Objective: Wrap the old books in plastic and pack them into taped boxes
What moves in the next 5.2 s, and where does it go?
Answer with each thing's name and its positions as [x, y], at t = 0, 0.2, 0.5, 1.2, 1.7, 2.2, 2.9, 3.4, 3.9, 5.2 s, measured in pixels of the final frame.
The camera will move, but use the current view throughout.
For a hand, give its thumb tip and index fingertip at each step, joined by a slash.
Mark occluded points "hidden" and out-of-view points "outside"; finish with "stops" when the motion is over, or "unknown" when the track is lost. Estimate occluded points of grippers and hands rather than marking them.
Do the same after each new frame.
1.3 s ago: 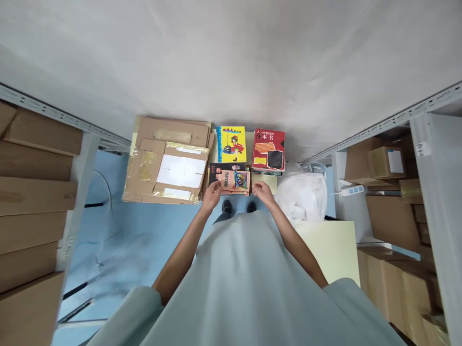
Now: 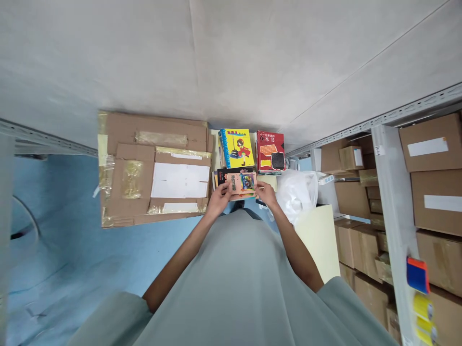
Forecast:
small pink book: [243, 183] [248, 180] [267, 187] [349, 242] [363, 267] [362, 262] [360, 268] [360, 256] [357, 265] [349, 261]
left hand: [234, 186]/[232, 183] [237, 185]/[236, 180] [260, 188]/[257, 179] [359, 252]/[347, 241] [381, 279]/[366, 266] [380, 281]/[370, 266] [377, 275]/[364, 266] [376, 273]/[369, 265] [369, 269]/[361, 254] [377, 273]/[366, 266]
right hand: [254, 186]/[252, 185] [260, 184]/[262, 182] [278, 200]/[280, 198] [360, 265]/[349, 262] [374, 293]/[360, 288] [382, 292]/[372, 280] [388, 291]/[371, 277] [382, 282]/[368, 267] [388, 290]/[369, 274] [381, 288]/[370, 279]

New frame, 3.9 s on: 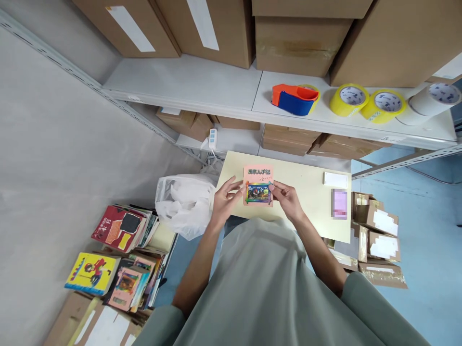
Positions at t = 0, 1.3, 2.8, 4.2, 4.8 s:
small pink book: [258, 185] [254, 190] [259, 180] [235, 161] [235, 161]
left hand: [246, 189]/[241, 179] [239, 194]/[240, 193] [255, 195]/[262, 190] [226, 182]/[228, 174] [188, 199]/[189, 196]
right hand: [269, 185]/[261, 185] [268, 189]/[266, 187] [256, 192]/[259, 189] [238, 176]/[244, 175] [212, 193]/[222, 193]

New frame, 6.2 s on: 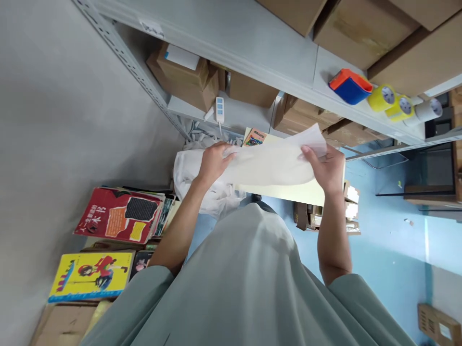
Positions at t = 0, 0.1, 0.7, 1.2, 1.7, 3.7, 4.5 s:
small pink book: [255, 138] [255, 138] [255, 138] [255, 138] [255, 138] [252, 140] [304, 171]
translucent white plastic sheet: [273, 163] [281, 165] [297, 172] [297, 175] [290, 176] [289, 175] [295, 170]
left hand: [235, 154]/[235, 150] [239, 156]/[239, 154] [265, 155]/[265, 153] [280, 170]/[277, 162] [276, 181]/[270, 168] [248, 147]/[244, 147] [302, 178]/[294, 178]
right hand: [302, 148]/[302, 150] [322, 153]/[320, 157] [336, 170]/[328, 178] [330, 175]/[323, 180] [307, 178]/[310, 170] [255, 161]/[252, 153] [310, 178]/[305, 180]

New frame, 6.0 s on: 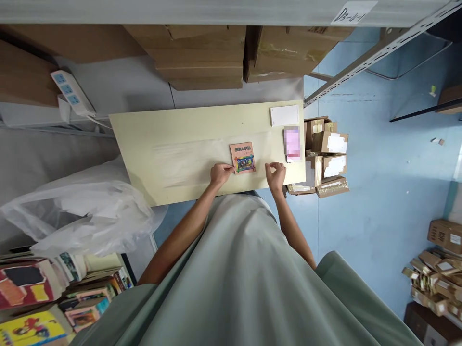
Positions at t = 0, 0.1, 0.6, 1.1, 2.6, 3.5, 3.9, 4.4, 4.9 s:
small pink book: [243, 157] [243, 157] [240, 151] [242, 153] [221, 161] [230, 155] [227, 157] [211, 159] [216, 159]
translucent white plastic sheet: [215, 161] [213, 161] [203, 160] [205, 159] [205, 166] [208, 160] [210, 159] [202, 160] [207, 160]
left hand: [235, 167]/[235, 170] [235, 167]/[235, 170] [238, 168]/[234, 166] [255, 162]/[241, 160] [221, 175]/[231, 182] [224, 168]/[221, 153] [226, 168]/[224, 152] [205, 178]/[199, 162] [217, 175]/[206, 158]
right hand: [267, 164]/[267, 166] [256, 165]/[256, 168] [243, 167]/[239, 167] [246, 151]/[241, 146] [219, 142]/[219, 141] [242, 159]/[246, 154] [233, 161]/[235, 159] [207, 175]/[201, 169] [230, 163]/[230, 157]

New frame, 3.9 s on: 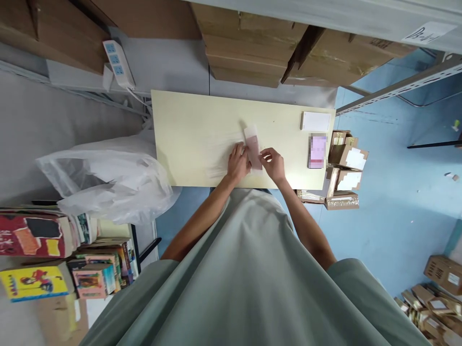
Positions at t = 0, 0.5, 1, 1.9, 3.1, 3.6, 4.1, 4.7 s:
small pink book: [253, 151] [236, 150] [241, 151] [240, 150] [221, 148] [180, 126] stops
translucent white plastic sheet: [237, 150] [227, 150] [232, 150] [239, 150] [220, 148] [179, 126] stops
left hand: [248, 162]/[249, 146] [226, 168]/[224, 152] [237, 167]/[231, 148] [232, 170]/[227, 153] [212, 163]/[215, 158] [168, 141]/[173, 137] [162, 177]/[161, 167] [145, 236]/[140, 226]
right hand: [260, 155]/[261, 155] [229, 165]/[224, 158] [253, 158]/[254, 152] [237, 167]/[235, 162] [235, 159]/[234, 157] [197, 141]/[196, 140] [193, 163]/[191, 157] [174, 211]/[169, 201]

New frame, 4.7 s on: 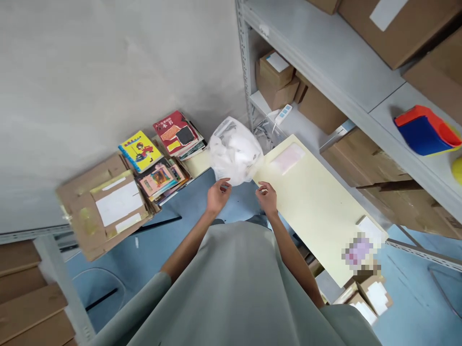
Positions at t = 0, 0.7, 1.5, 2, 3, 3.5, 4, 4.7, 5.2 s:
cardboard box with white labels: [110, 209] [116, 212] [111, 212] [45, 214] [291, 207] [317, 201] [321, 195] [321, 192] [332, 199]
left hand: [229, 187]/[230, 180] [107, 226]/[93, 229] [83, 232]/[72, 236] outside [271, 190]/[267, 178] [298, 179]/[296, 175] unknown
right hand: [257, 191]/[257, 183] [158, 222]/[168, 214] [136, 238]/[150, 227] [126, 228]/[145, 217] [321, 248]/[325, 236] [340, 242]/[342, 236] [341, 230]/[341, 229] [342, 228]/[340, 221] [350, 235]/[349, 218]

